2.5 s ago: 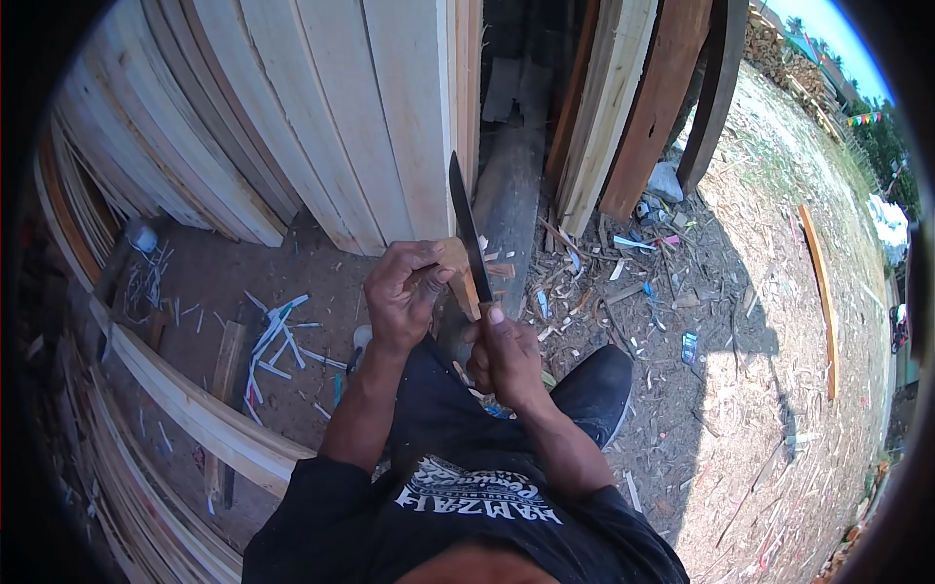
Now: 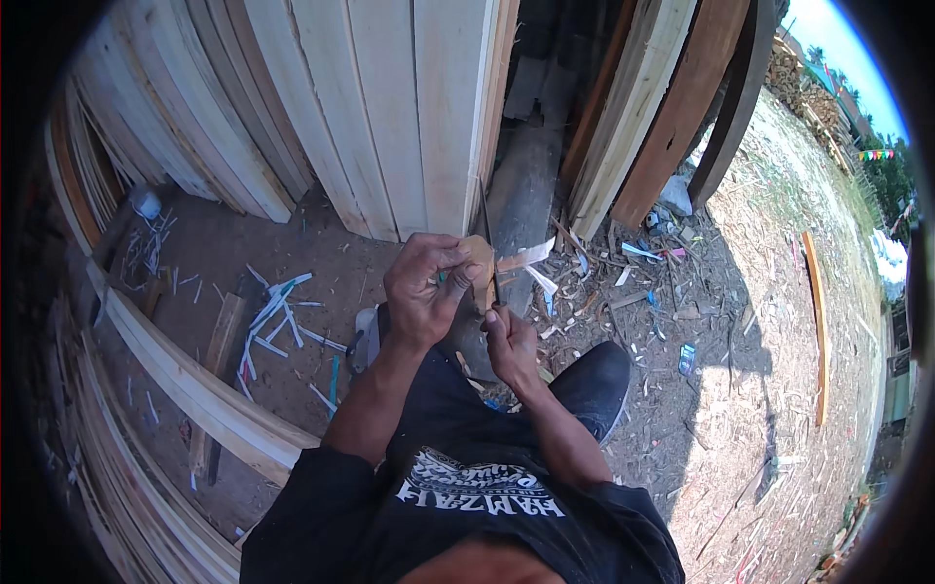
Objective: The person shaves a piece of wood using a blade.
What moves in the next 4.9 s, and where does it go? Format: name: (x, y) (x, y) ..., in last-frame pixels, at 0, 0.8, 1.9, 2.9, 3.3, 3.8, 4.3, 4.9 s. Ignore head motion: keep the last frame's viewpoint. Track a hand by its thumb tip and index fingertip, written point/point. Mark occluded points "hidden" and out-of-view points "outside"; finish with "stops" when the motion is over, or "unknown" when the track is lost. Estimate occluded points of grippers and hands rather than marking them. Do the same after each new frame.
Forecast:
machete with wooden handle: (491, 263) (485, 277) (595, 263) (505, 216) (479, 254) (485, 249) (478, 254) (478, 246)
wooden stick: (481, 274) (469, 279) (478, 304) (469, 264) (465, 266) (472, 268) (464, 257) (455, 255)
left hand: (465, 264)/(457, 251) (462, 267)/(450, 258) (465, 312)/(442, 277) (447, 241)/(433, 220) (450, 244)/(437, 225) (453, 241)/(440, 221) (447, 235)/(435, 217) (429, 227)/(417, 210)
right hand: (504, 337)/(494, 336) (492, 312)/(469, 330) (548, 389)/(535, 361) (543, 297)/(505, 310) (501, 293)/(482, 320) (515, 287)/(494, 318) (505, 290)/(477, 320) (506, 286)/(481, 314)

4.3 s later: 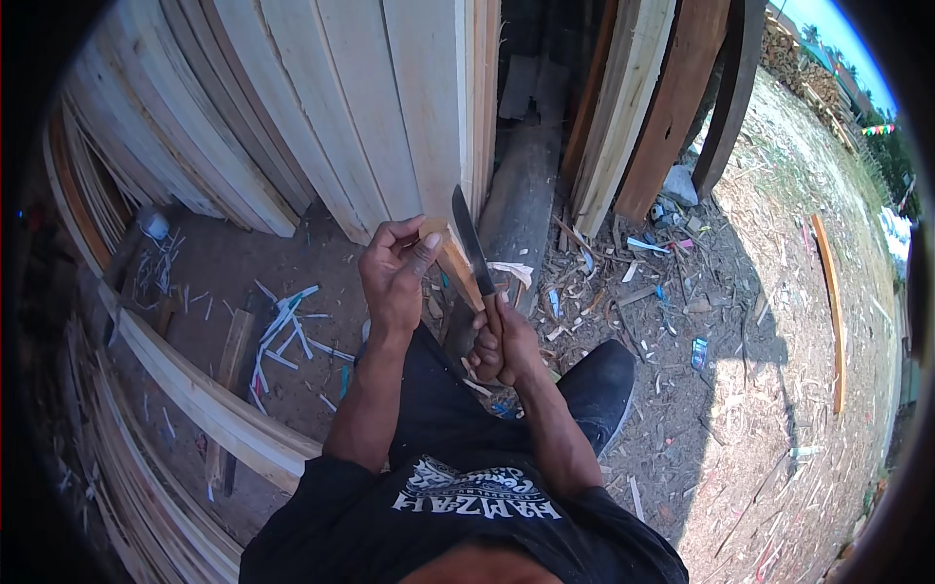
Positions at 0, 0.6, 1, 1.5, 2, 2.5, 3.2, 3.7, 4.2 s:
machete with wooden handle: (476, 260) (475, 252) (470, 246) (654, 197) (731, 350) (712, 371) (472, 259) (469, 257) (480, 270)
left hand: (438, 244)/(426, 226) (419, 237)/(408, 220) (425, 245)/(415, 226) (416, 240)/(404, 224) (426, 249)/(416, 231) (435, 237)/(423, 221) (433, 230)/(423, 212) (429, 235)/(419, 216) (438, 241)/(427, 222)
right hand: (505, 296)/(478, 327) (505, 292)/(482, 321) (498, 306)/(480, 331) (589, 349)/(530, 338) (582, 362)/(527, 335) (538, 345)/(509, 323) (474, 303)/(468, 326) (481, 312)/(471, 323) (494, 326)/(489, 333)

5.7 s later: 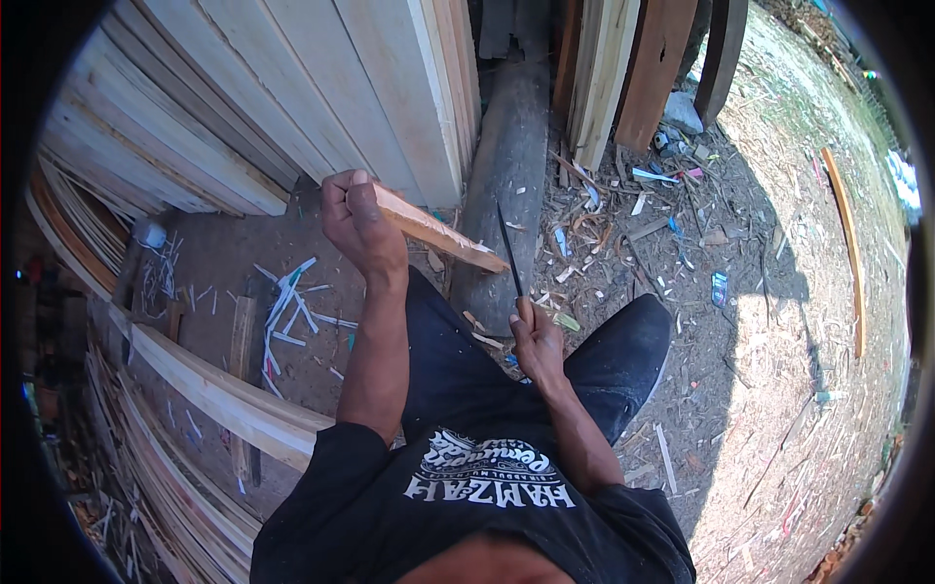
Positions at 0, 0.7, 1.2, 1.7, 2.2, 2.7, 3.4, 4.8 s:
machete with wooden handle: (513, 266) (541, 146) (686, 162) (762, 296) (611, 127) (536, 144) (492, 228) (544, 175)
wooden stick: (435, 234) (460, 224) (457, 222) (460, 219) (459, 216) (465, 214) (472, 194) (470, 202)
left hand: (348, 176)/(368, 183) (403, 153)/(417, 163) (407, 162)/(423, 164) (415, 147)/(426, 153) (401, 152)/(415, 154) (416, 142)/(430, 144) (420, 133)/(435, 139) (423, 116)/(437, 120)
right hand: (515, 317)/(522, 306) (568, 268)/(514, 275) (584, 307)/(539, 278) (563, 288)/(519, 280) (592, 278)/(534, 272) (564, 253)/(529, 261) (515, 268)/(509, 272) (575, 243)/(543, 248)

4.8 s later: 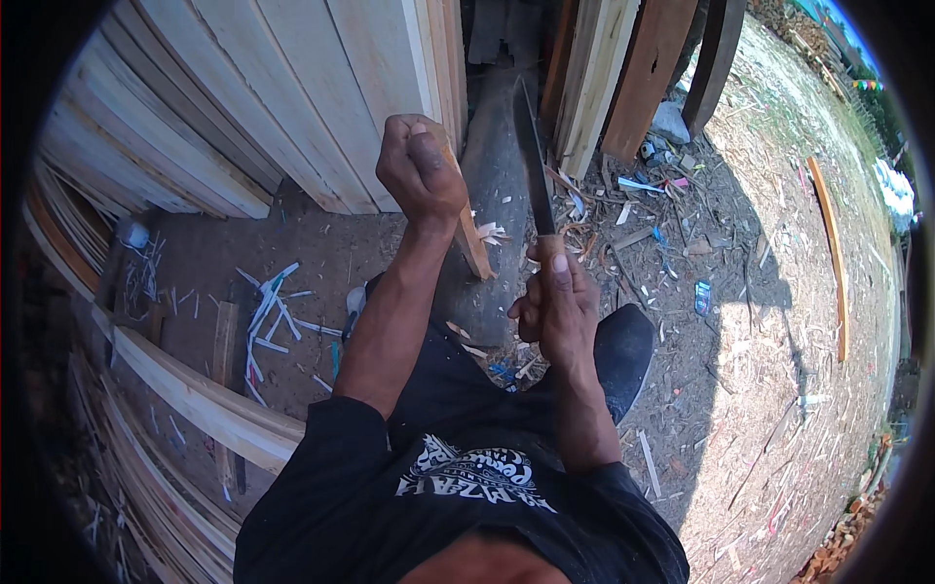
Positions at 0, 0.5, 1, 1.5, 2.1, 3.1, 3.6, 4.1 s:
machete with wooden handle: (538, 190) (510, 196) (516, 193) (550, 156) (573, 227) (462, 257) (470, 279) (485, 267)
wooden stick: (462, 216) (467, 219) (463, 222) (465, 214) (470, 219) (441, 183) (450, 242) (460, 266)
left hand: (417, 126)/(430, 130) (424, 129)/(436, 136) (416, 134)/(431, 140) (415, 127)/(430, 130) (427, 127)/(442, 133) (374, 93)/(398, 94) (356, 183)/(402, 166) (429, 158)/(434, 156)
right hand: (567, 261)/(533, 263) (539, 247)/(509, 272) (547, 243)/(510, 270) (575, 256)/(522, 266) (521, 284)/(505, 290) (449, 281)/(460, 282) (456, 294)/(457, 307) (478, 296)/(485, 293)

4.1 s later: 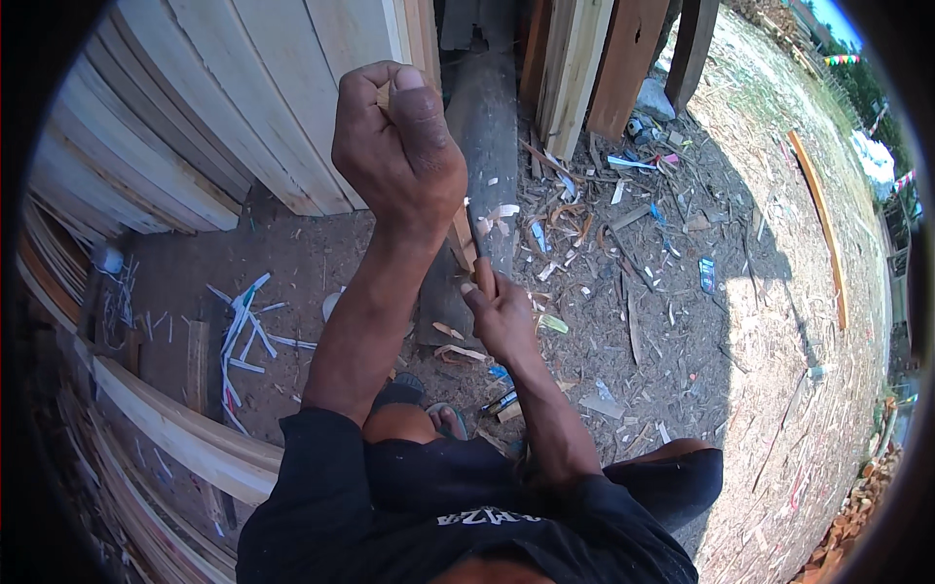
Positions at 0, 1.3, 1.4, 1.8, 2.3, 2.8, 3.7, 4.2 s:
machete with wooden handle: (478, 248) (520, 156) (657, 153) (466, 272) (609, 241) (475, 271) (578, 297) (578, 278)
wooden stick: (456, 222) (373, 198) (369, 197) (380, 201) (464, 214) (474, 236) (386, 363) (400, 146)
left hand: (409, 65)/(414, 84) (256, 136)/(282, 132) (254, 130)/(281, 125) (248, 121)/(291, 110) (415, 66)/(413, 83) (416, 224)/(428, 203) (382, 362)/(396, 363) (412, 204)/(422, 178)
right hand: (473, 283)/(480, 281) (527, 271)/(509, 230) (582, 278)/(561, 219) (453, 298)/(453, 299) (543, 322)/(546, 308) (454, 305)/(458, 300) (543, 330)/(547, 325) (539, 329)/(542, 317)

